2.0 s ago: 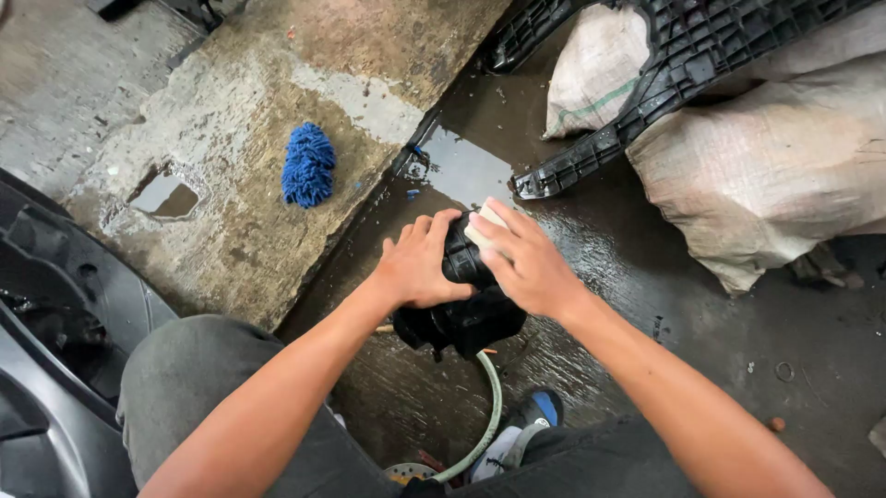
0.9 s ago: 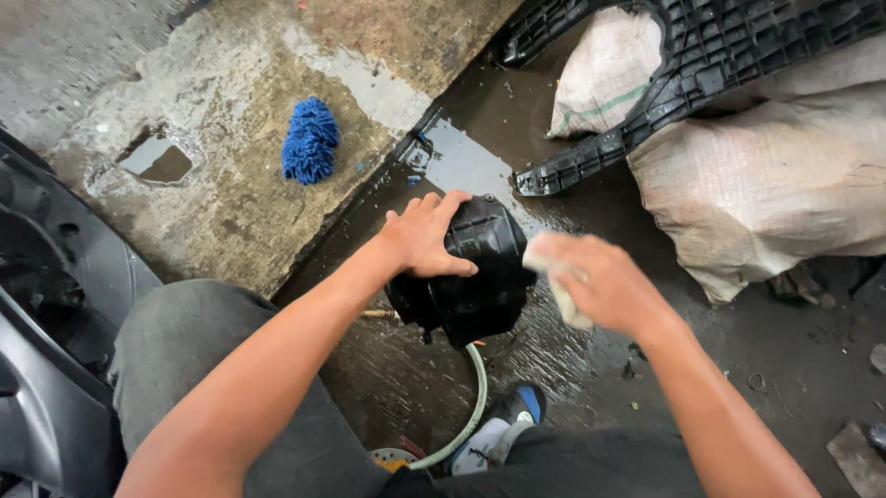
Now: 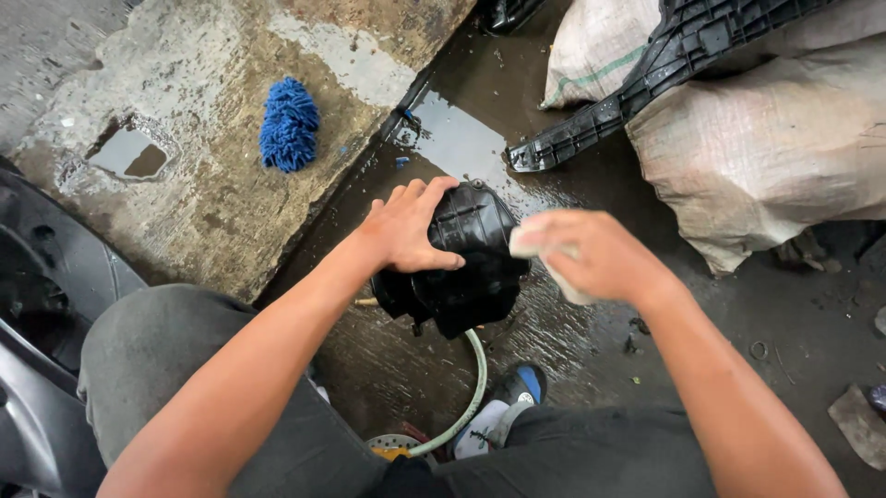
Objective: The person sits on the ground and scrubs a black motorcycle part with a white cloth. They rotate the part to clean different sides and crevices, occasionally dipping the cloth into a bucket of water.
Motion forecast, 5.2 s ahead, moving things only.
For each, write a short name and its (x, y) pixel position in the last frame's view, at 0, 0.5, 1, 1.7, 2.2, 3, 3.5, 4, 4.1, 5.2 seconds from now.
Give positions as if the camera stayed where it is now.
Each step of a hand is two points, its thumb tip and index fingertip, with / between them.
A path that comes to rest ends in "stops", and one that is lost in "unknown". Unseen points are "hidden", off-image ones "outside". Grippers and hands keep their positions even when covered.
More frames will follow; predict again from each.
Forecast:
black plastic motorcycle air box: (460, 266) (460, 266) (453, 261) (458, 254) (459, 253) (455, 245) (461, 243) (456, 242) (454, 245) (479, 230)
white cloth: (545, 257) (520, 246) (464, 206) (469, 202) (475, 240) (459, 226) (468, 230) (466, 229) (453, 221) (484, 293)
left hand: (461, 262)/(454, 184) (462, 263)/(451, 186) (436, 309)/(419, 180) (444, 303)/(409, 195) (441, 301)/(415, 196) (445, 290)/(413, 191) (444, 276)/(411, 202) (422, 257)/(414, 194) (423, 252)/(416, 201) (426, 247)/(422, 199)
right hand: (540, 251)/(521, 254) (549, 262)/(505, 256) (461, 215)/(446, 183) (470, 211)/(453, 202) (491, 248)/(478, 244) (458, 251)/(439, 235) (463, 256)/(450, 236) (471, 235)/(452, 217) (456, 235)/(436, 216) (493, 302)/(469, 284)

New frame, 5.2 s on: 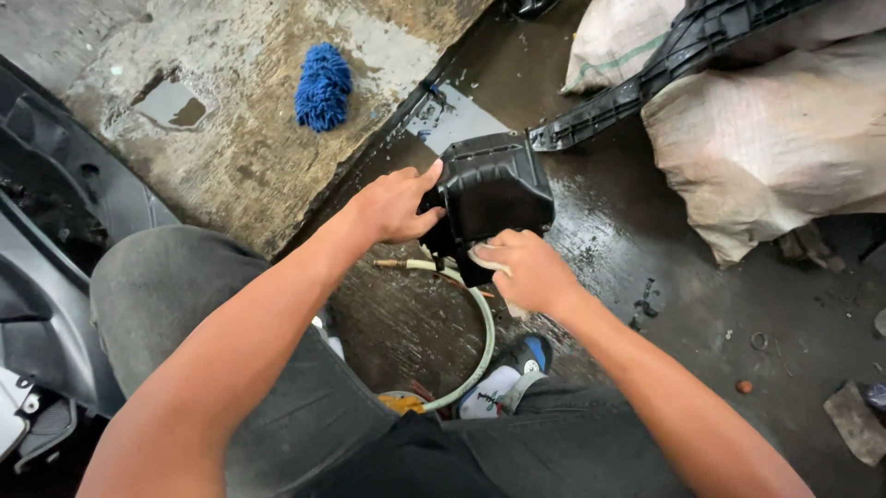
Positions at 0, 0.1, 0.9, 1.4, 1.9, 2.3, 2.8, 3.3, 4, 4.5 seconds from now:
white cloth: (491, 263) (500, 254) (482, 226) (511, 203) (506, 236) (486, 243) (486, 279) (487, 247) (545, 235) (498, 283)
right hand: (500, 271)/(477, 253) (506, 257)/(484, 238) (490, 244)/(467, 231) (502, 228)/(479, 210) (517, 252)/(495, 239) (482, 271)/(468, 238) (492, 304)/(470, 282) (487, 254)/(479, 242) (535, 253)/(530, 230) (496, 306)/(482, 280)

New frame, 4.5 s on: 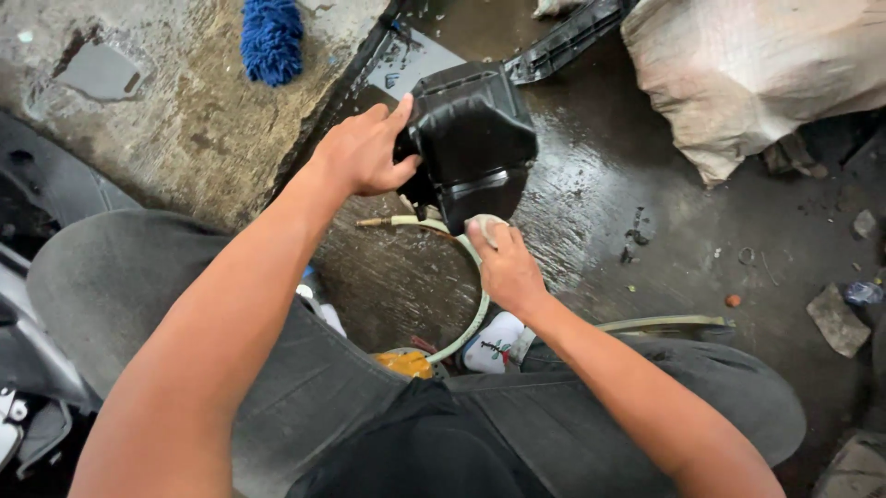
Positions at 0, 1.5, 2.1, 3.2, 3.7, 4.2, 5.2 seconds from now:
black plastic motorcycle air box: (469, 144) (467, 138) (457, 154) (454, 130) (457, 125) (458, 136) (455, 140)
white cloth: (485, 228) (479, 190) (487, 85) (435, 134) (415, 145) (470, 186) (465, 228)
left hand: (413, 160)/(404, 99) (410, 161)/(402, 98) (402, 174)/(397, 101) (412, 201)/(385, 143) (417, 198)/(388, 141) (420, 183)/(384, 136) (402, 171)/(378, 133)
right hand: (485, 252)/(468, 226) (482, 212)/(462, 189) (488, 89)/(479, 65) (439, 165)/(413, 138) (421, 168)/(402, 128) (477, 184)/(464, 155) (482, 241)/(463, 239)

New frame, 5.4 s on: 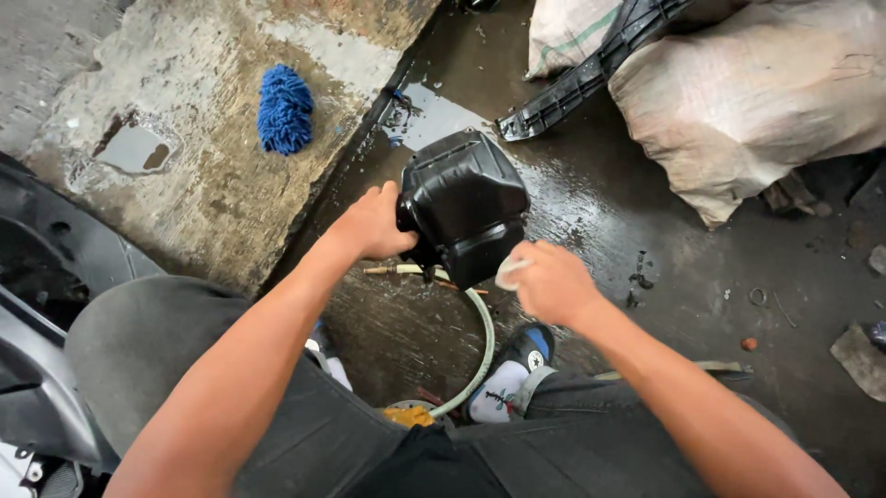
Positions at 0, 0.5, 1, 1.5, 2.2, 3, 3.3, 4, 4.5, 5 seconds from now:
black plastic motorcycle air box: (464, 205) (457, 207) (457, 187) (446, 207) (457, 205) (466, 204) (475, 203) (475, 200) (444, 214) (468, 210)
white cloth: (509, 273) (467, 266) (558, 176) (510, 187) (499, 194) (496, 209) (515, 229) (524, 226) (473, 198) (538, 217)
left hand: (414, 238)/(392, 205) (414, 240)/(390, 211) (400, 228)/(388, 193) (394, 255)/(386, 219) (445, 254)/(439, 143) (446, 249)/(449, 154) (446, 248)/(449, 156) (446, 255)/(448, 145) (419, 201)/(397, 200) (439, 247)/(414, 196)
right hand: (520, 284)/(507, 285) (484, 289)/(457, 268) (563, 170)/(556, 129) (514, 207)/(496, 176) (512, 204)/(486, 178) (523, 232)/(484, 207) (539, 247)/(505, 231) (550, 240)/(511, 221) (491, 224)/(455, 208) (541, 217)/(521, 184)

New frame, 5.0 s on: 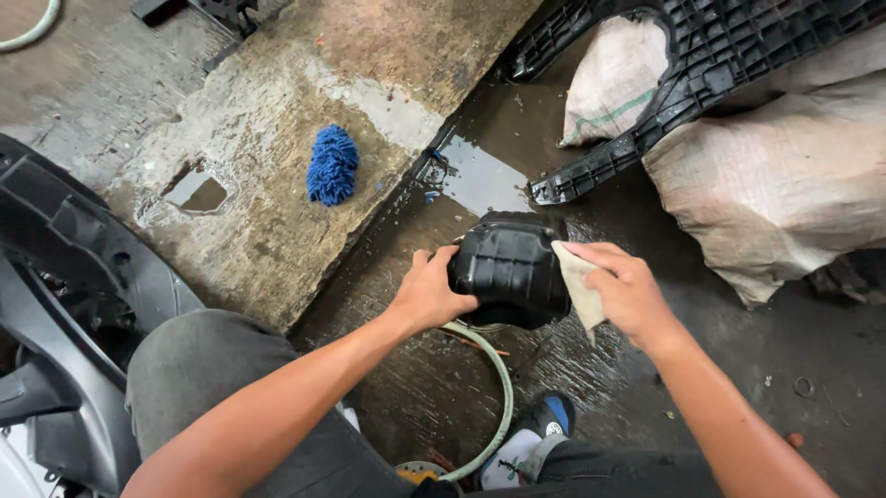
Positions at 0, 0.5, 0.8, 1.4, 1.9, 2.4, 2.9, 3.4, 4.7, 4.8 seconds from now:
black plastic motorcycle air box: (509, 268) (502, 241) (496, 247) (517, 246) (508, 247) (517, 247) (529, 247) (540, 237) (537, 258) (535, 263)
white cloth: (580, 284) (586, 303) (540, 246) (544, 270) (570, 273) (568, 281) (585, 268) (516, 271) (561, 283) (572, 249)
left hand: (478, 302)/(457, 249) (440, 286)/(450, 234) (438, 279)/(459, 238) (460, 263)/(481, 239) (453, 264)/(471, 236) (449, 265)/(470, 233) (467, 238)/(489, 201) (476, 235)/(493, 200) (498, 251)/(528, 230) (497, 251)/(525, 225)
right hand: (583, 283)/(565, 249) (595, 308)/(561, 279) (561, 270)/(520, 241) (558, 296)/(527, 270) (583, 278)/(549, 253) (591, 304)/(547, 285) (603, 290)/(566, 264) (515, 299)/(493, 275) (587, 294)/(554, 297) (584, 265)/(552, 241)

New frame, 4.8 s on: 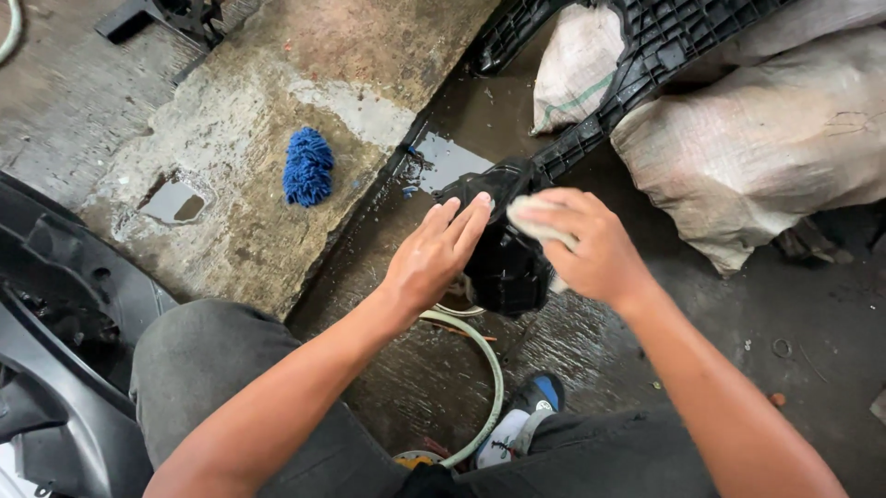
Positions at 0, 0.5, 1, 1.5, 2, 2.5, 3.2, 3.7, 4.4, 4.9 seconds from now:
black plastic motorcycle air box: (504, 238) (501, 240) (515, 221) (486, 254) (464, 250) (445, 259) (468, 269) (476, 257) (491, 252) (479, 255)
white cloth: (537, 221) (518, 245) (508, 233) (548, 235) (494, 256) (432, 218) (424, 239) (486, 274) (477, 230) (500, 237)
left hand: (468, 230)/(491, 201) (473, 228)/(488, 198) (462, 244)/(488, 194) (447, 231)/(476, 207) (414, 278)/(431, 207) (445, 289)/(429, 219) (444, 293)/(439, 228) (457, 288)/(459, 212) (458, 290)/(466, 215) (461, 289)/(467, 213)
right hand: (550, 236)/(518, 216) (531, 253)/(511, 250) (512, 261)/(483, 239) (552, 247)/(539, 213) (496, 274)/(473, 242) (445, 232)/(424, 212) (434, 263)/(414, 257) (505, 276)/(489, 286) (471, 254)/(458, 232) (499, 243)/(489, 226)

